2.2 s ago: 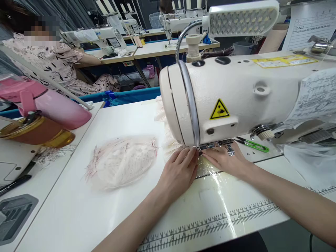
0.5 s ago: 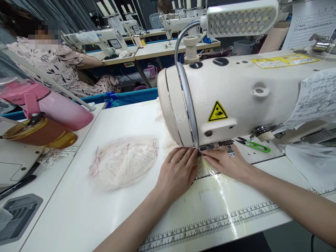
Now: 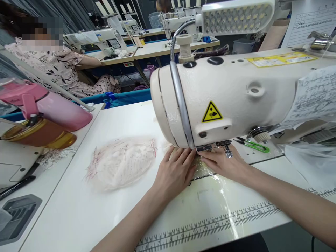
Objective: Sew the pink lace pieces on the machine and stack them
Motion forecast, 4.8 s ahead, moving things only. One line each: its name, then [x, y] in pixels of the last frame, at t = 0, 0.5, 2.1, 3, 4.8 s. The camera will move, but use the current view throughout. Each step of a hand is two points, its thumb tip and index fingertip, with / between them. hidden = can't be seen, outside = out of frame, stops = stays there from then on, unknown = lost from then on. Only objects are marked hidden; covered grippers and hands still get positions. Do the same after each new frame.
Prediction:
pink lace piece: [171, 146] [169, 147] [172, 126] hidden hidden
pink lace piece: [123, 163] [123, 163] [119, 164] [50, 160] [200, 182]
left hand: [195, 164]/[196, 151] [196, 164]/[196, 151] [138, 164]/[143, 165] outside/[16, 152] [205, 170]/[202, 152]
right hand: [204, 158]/[199, 152] [204, 158]/[198, 151] [211, 151]/[209, 151] [209, 149]/[207, 147] unknown

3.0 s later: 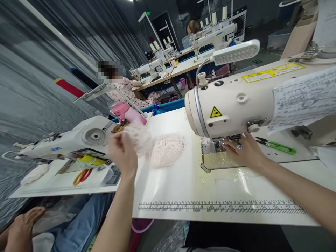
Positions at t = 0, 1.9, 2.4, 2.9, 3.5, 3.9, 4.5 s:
pink lace piece: [138, 139] [216, 167] [216, 167] [214, 156] [213, 152] stops
left hand: [126, 135]/[128, 134] [222, 161]/[220, 147] [222, 161]/[219, 146] [228, 186]/[219, 181] [207, 159]/[202, 169] [212, 161]/[207, 170] [217, 163]/[217, 165]

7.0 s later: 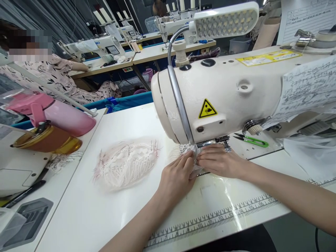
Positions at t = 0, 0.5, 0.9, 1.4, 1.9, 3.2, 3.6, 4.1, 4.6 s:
pink lace piece: [189, 154] [189, 154] [188, 154] [190, 153] [189, 153] [188, 150] [188, 150] [189, 151] [183, 150]
left hand: [193, 166]/[196, 163] [191, 167]/[197, 157] [196, 166]/[200, 153] [196, 164]/[201, 150] [193, 165]/[200, 159] [193, 165]/[198, 152] [195, 165]/[200, 151] [196, 165]/[200, 150] [193, 166]/[200, 155]
right hand: [203, 161]/[198, 165] [209, 155]/[203, 160] [211, 151]/[206, 157] unknown

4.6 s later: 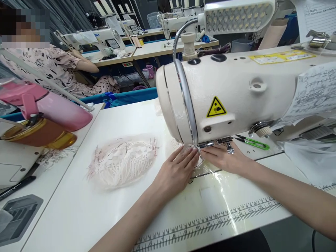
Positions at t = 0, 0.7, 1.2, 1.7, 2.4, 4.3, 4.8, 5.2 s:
pink lace piece: [184, 149] [179, 145] [178, 143] [177, 142] [178, 146] [180, 150] stops
pink lace piece: [124, 162] [124, 162] [124, 162] [124, 162] [124, 162] [109, 159] [209, 192] [202, 179]
left hand: [193, 167]/[201, 155] [190, 164]/[197, 153] [192, 161]/[196, 150] [195, 163]/[198, 150] [196, 164]/[201, 153] [97, 157]/[116, 150] [206, 189]/[212, 174] [204, 172]/[203, 154]
right hand: [214, 150]/[204, 154] [203, 160]/[198, 162] [206, 157]/[198, 158] [216, 151]/[202, 152] [205, 155]/[202, 150] unknown

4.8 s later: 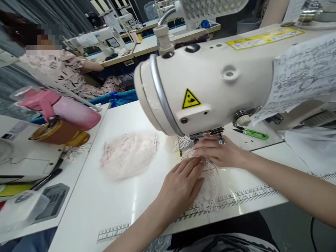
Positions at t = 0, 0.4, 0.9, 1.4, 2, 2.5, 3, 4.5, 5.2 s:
pink lace piece: [205, 181] [199, 169] [196, 164] [195, 163] [196, 156] [191, 154] [191, 153] [190, 152] [185, 148]
left hand: [201, 178]/[206, 164] [200, 163]/[199, 147] [194, 155]/[198, 144] [194, 155]/[198, 143] [199, 178]/[198, 159] [181, 167]/[184, 161] [185, 154]/[193, 156] [188, 161]/[199, 145] [182, 158]/[193, 145]
right hand: [206, 150]/[196, 154] [209, 144]/[203, 152] [207, 144]/[201, 147] [207, 143]/[200, 148] [210, 143]/[203, 149] [208, 150]/[201, 151] unknown

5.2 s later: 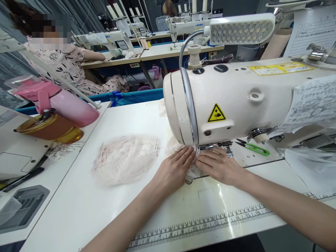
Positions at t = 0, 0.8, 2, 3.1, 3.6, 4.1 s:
pink lace piece: [188, 157] [187, 155] [184, 151] [182, 152] [180, 148] [182, 149]
left hand: [184, 167]/[196, 154] [194, 171]/[197, 154] [191, 167]/[201, 157] [192, 170]/[185, 177] [192, 171]/[186, 179] [190, 174]/[200, 156]
right hand: [204, 162]/[198, 163] [209, 158]/[204, 157] [210, 152]/[205, 152] [203, 169]/[202, 174] [199, 174]/[199, 179] [200, 172]/[197, 176]

